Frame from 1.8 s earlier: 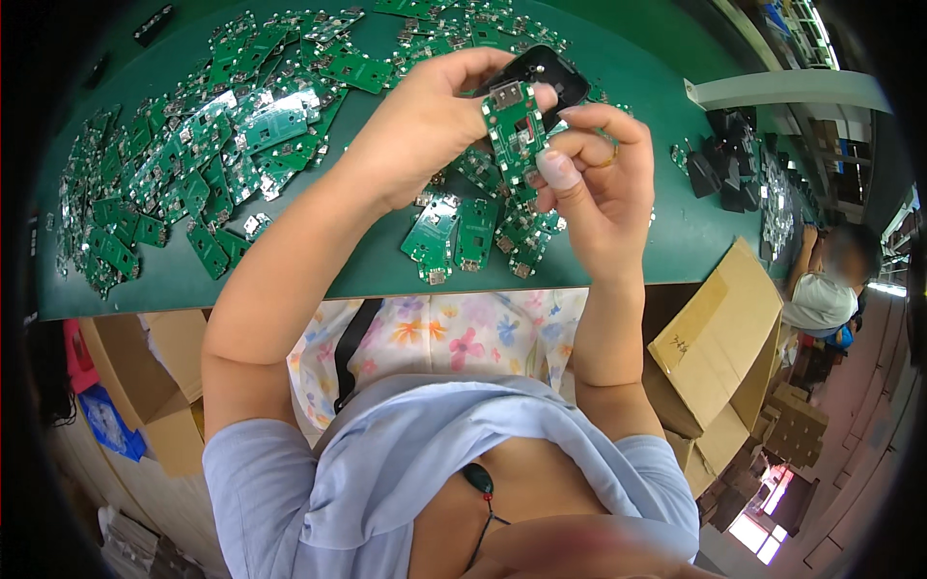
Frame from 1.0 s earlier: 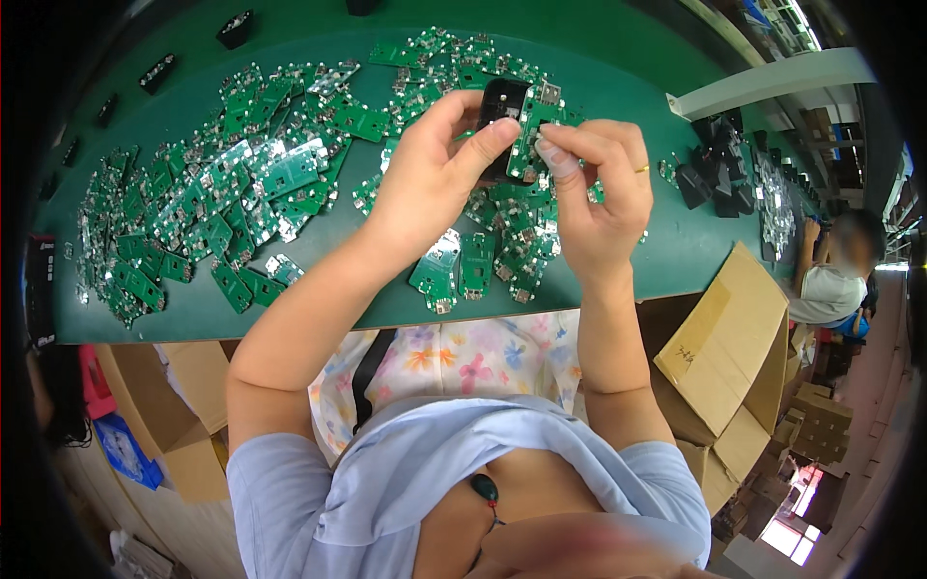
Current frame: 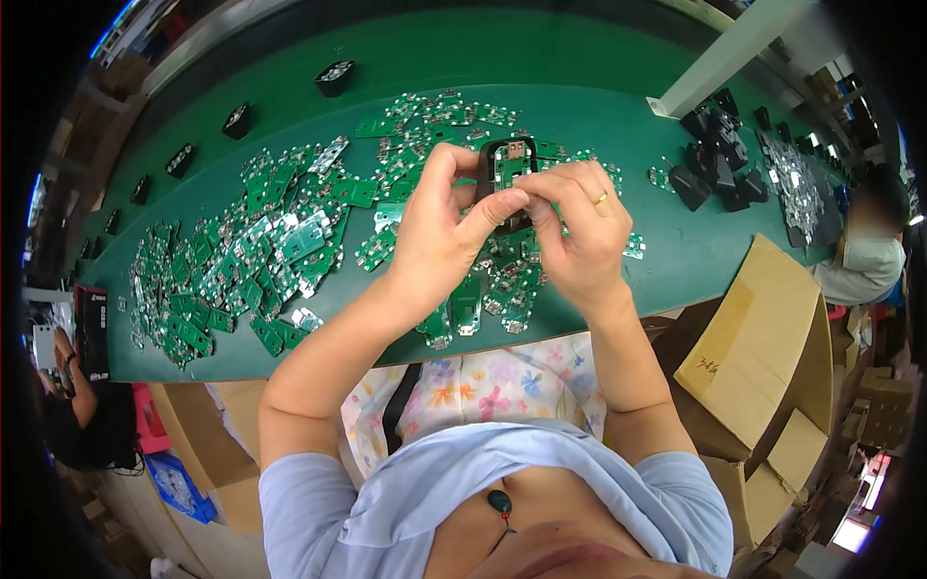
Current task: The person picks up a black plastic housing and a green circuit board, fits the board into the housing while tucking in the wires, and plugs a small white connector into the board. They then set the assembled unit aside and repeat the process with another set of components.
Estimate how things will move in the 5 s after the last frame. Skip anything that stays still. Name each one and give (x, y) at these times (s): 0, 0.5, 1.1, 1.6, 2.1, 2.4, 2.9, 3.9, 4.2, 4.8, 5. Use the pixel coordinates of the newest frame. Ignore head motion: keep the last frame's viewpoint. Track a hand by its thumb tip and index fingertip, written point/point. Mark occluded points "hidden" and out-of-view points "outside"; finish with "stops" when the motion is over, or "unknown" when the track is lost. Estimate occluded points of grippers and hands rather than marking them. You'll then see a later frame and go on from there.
black plastic housing: (507, 177) (503, 66) (487, 57) stops
green circuit board: (510, 171) (508, 65) (486, 51) stops
black plastic housing: (688, 188) (687, 181) (622, 157) (529, 183) (461, 194) (461, 198) (468, 194) (440, 203) (428, 188) (457, 212) (443, 196)
green circuit board: (660, 178) (660, 178) (660, 178) (660, 178) (665, 177) (668, 173) (513, 183) (484, 198) (477, 196) (500, 209) (489, 202)
left hand: (524, 189)/(491, 168) (509, 50)/(503, 57) (636, 164)/(632, 153) (526, 183)/(527, 166) (458, 185)/(469, 178) (457, 187)/(466, 179) (462, 184)/(472, 172) (473, 184)/(470, 151) (468, 183)/(470, 171) (477, 174)/(477, 158) (472, 189)/(472, 172)
right hand: (530, 191)/(529, 185) (674, 171)/(698, 159) (642, 182)/(632, 157) (530, 226)/(526, 204) (672, 191)/(685, 180) (673, 177)/(685, 176) (535, 203)/(553, 172) (497, 192)/(500, 181) (498, 183)/(496, 181) (513, 195)/(516, 185) (508, 203)/(509, 198)

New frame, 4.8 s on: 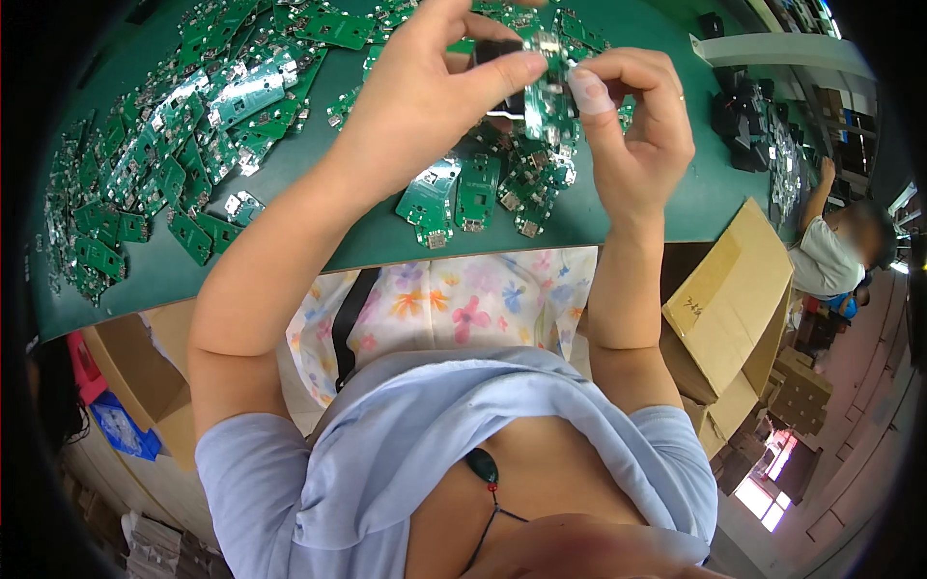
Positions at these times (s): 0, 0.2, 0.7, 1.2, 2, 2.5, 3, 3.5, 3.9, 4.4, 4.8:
black plastic housing: (500, 75) (480, 51) (475, 53) (473, 52) (488, 48) (410, 1) (421, 35) (501, 66) (519, 73) (525, 52) (530, 53)
green circuit board: (547, 87) (532, 75) (524, 64) (519, 57) (539, 36) (439, 28) (482, 24) (497, 96) (510, 124) (564, 54) (540, 42)
left hand: (546, 35)/(543, 19) (527, 52)/(527, 33) (522, 41)/(531, 7) (519, 40)/(528, 6) (506, 52)/(524, 17) (409, 7)/outside (438, 31)/outside (507, 78)/(496, 39) (514, 86)/(496, 40) (535, 54)/(502, 23) (529, 65)/(496, 21)
right hand: (575, 76)/(586, 67) (564, 83)/(577, 78) (556, 80)/(561, 70) (555, 77)/(559, 67) (558, 84)/(554, 69) (488, 62)/(513, 36) (519, 57)/(564, 44) (500, 130)/(547, 84) (525, 142)/(516, 121) (560, 84)/(563, 66) (541, 84)/(544, 61)

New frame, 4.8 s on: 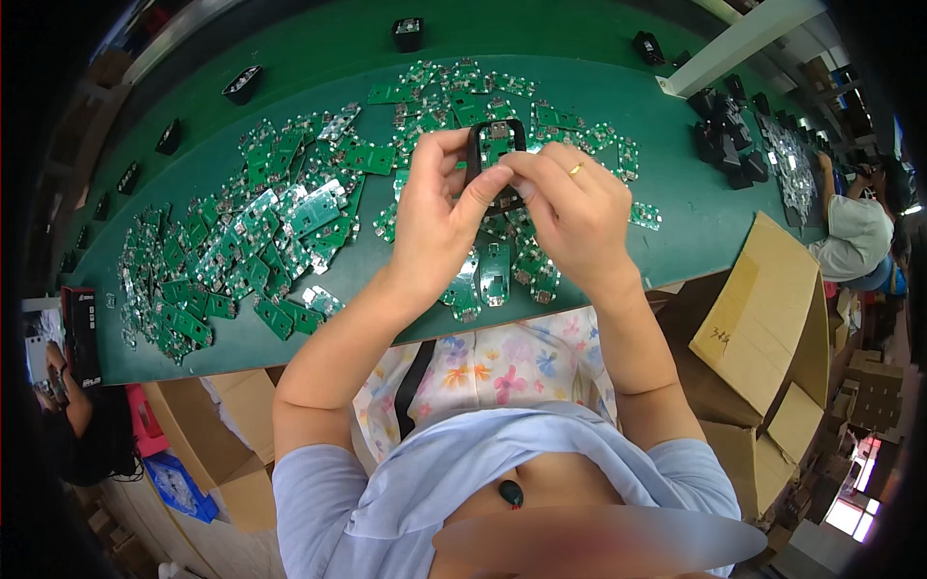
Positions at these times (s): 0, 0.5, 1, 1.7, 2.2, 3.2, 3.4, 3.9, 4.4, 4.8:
black plastic housing: (495, 162) (544, 79) (497, 38) (374, 47) (374, 47) (374, 47) (374, 47) (374, 47) hidden hidden
green circuit board: (497, 153) (547, 76) (502, 32) (374, 40) (374, 40) (374, 40) (374, 40) (374, 40) hidden hidden
black plastic housing: (649, 48) (649, 48) (629, 42) (536, 72) (505, 286) (531, 186) (528, 188) (527, 197) (522, 194) (508, 187)
green circuit board: (645, 216) (645, 216) (645, 216) (645, 216) (644, 217) (629, 209) (595, 196) (572, 177) (545, 186) (547, 185)
left hand: (506, 167)/(479, 135) (535, 69)/(525, 59) (500, 20)/(478, 20) (532, 63)/(524, 49) (496, 286)/(512, 257) (525, 171)/(523, 168) (524, 176)/(521, 166) (529, 180)/(526, 165) (546, 179)/(532, 163) (537, 177)/(546, 146)
right hand: (523, 177)/(517, 160) (540, 95)/(556, 63) (618, 53)/(649, 31) (591, 82)/(607, 36) (637, 229)/(655, 212) (637, 216)/(649, 205) (613, 216)/(631, 200) (593, 199)/(617, 190) (564, 201)/(586, 183) (564, 183)/(570, 178)

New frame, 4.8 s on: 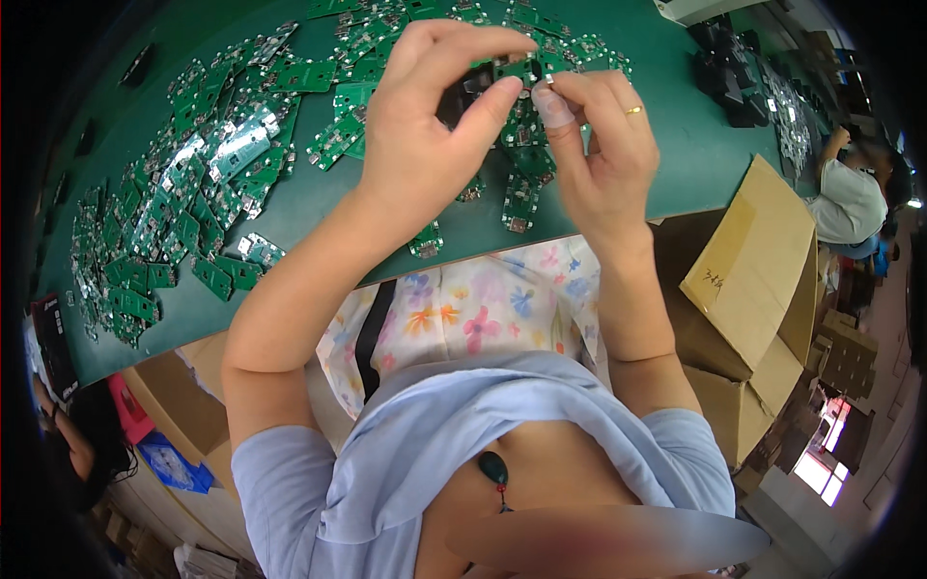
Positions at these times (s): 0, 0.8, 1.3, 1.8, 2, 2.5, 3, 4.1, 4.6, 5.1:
black plastic housing: (471, 96) (481, 87) (474, 95) (490, 105) (486, 100) (476, 95) (471, 94) (476, 92) (459, 90) (524, 93)
green circuit board: (521, 90) (517, 94) (511, 94) (520, 105) (519, 98) (511, 90) (508, 87) (507, 93) (495, 90) (547, 98)
left hand: (509, 84)/(522, 46) (513, 71)/(500, 60) (514, 80)/(500, 50) (519, 91)/(517, 68) (532, 72)/(523, 51) (514, 76)/(503, 51) (510, 67)/(505, 41) (514, 79)/(506, 56) (499, 74)/(494, 48) (524, 95)/(527, 46)
right hand: (543, 92)/(550, 86) (554, 107)/(566, 105) (548, 104)/(551, 100) (538, 105)/(539, 97) (560, 97)/(569, 94) (559, 89)/(560, 91) (549, 103)/(556, 95) (551, 106)/(548, 96) (524, 89)/(526, 92) (565, 117)/(587, 79)

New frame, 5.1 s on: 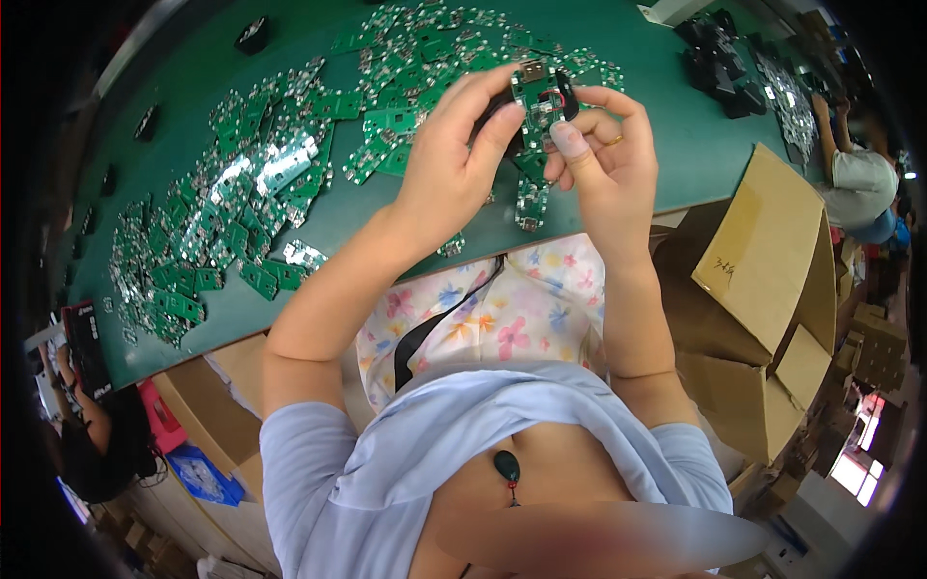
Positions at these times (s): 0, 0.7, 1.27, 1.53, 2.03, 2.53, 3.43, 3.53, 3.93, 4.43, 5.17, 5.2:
black plastic housing: (521, 109) (582, 73) (565, 32) (570, 40) outside hidden hidden hidden hidden hidden hidden hidden
green circuit board: (537, 110) (570, 103) (579, 47) (572, 38) outside hidden hidden hidden hidden hidden hidden hidden
black plastic housing: hidden outside outside outside hidden hidden (555, 50) (553, 51) (572, 54) (575, 49) (580, 40) (582, 39)
green circuit board: hidden (612, 75) (612, 75) (612, 75) (612, 75) (612, 75) (619, 95) (629, 86) (651, 59) (636, 53) (619, 59) (618, 60)
left hand: (521, 110)/(520, 68) (585, 90)/(577, 59) (571, 39)/(546, 34) (575, 46)/(551, 31) outside outside (536, 50)/(536, 48) (529, 51)/(530, 49) (546, 49)/(546, 46) (554, 43)/(553, 40) (581, 38)/(561, 37) (582, 37)/(561, 36)
right hand: (559, 125)/(576, 90) (592, 126)/(599, 86) (595, 66)/(597, 46) (592, 70)/(586, 47) (603, 5)/outside outside (630, 102)/(626, 80) (636, 101)/(638, 92) (656, 81)/(645, 65) (643, 80)/(626, 66) (635, 84)/(622, 77) (635, 85)/(616, 77)

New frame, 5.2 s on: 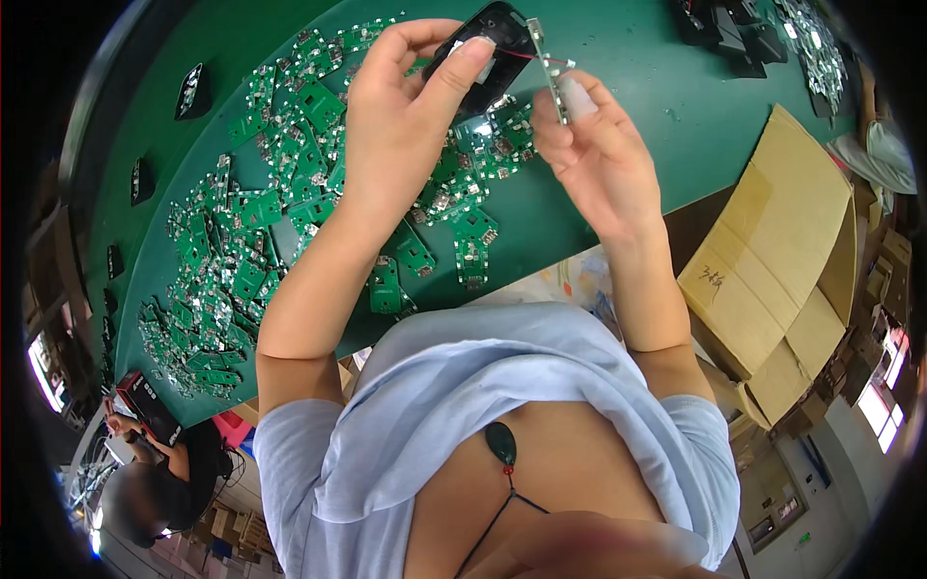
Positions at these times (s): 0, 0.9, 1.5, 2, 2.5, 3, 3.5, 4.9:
black plastic housing: (482, 58) (488, 87) (470, 85) (484, 110) (480, 97) (467, 102) (474, 109) (514, 114)
green circuit board: (547, 69) (523, 90) (519, 108) (528, 118) (515, 99) (515, 96) (510, 90) (490, 144)
left hand: (487, 46)/(467, 35) (533, 71)/(516, 53) (524, 76)/(508, 67) (525, 92)/(519, 83) (501, 95)/(496, 50) (494, 97)/(496, 49) (532, 66)/(512, 22) (504, 134)/(511, 84)
right hand: (583, 92)/(559, 74) (557, 82)/(558, 67) (552, 71)/(572, 61) (544, 98)/(551, 82) (549, 112)/(555, 102) (548, 103)/(552, 98) (537, 111)/(538, 100) (522, 162)/(523, 131)

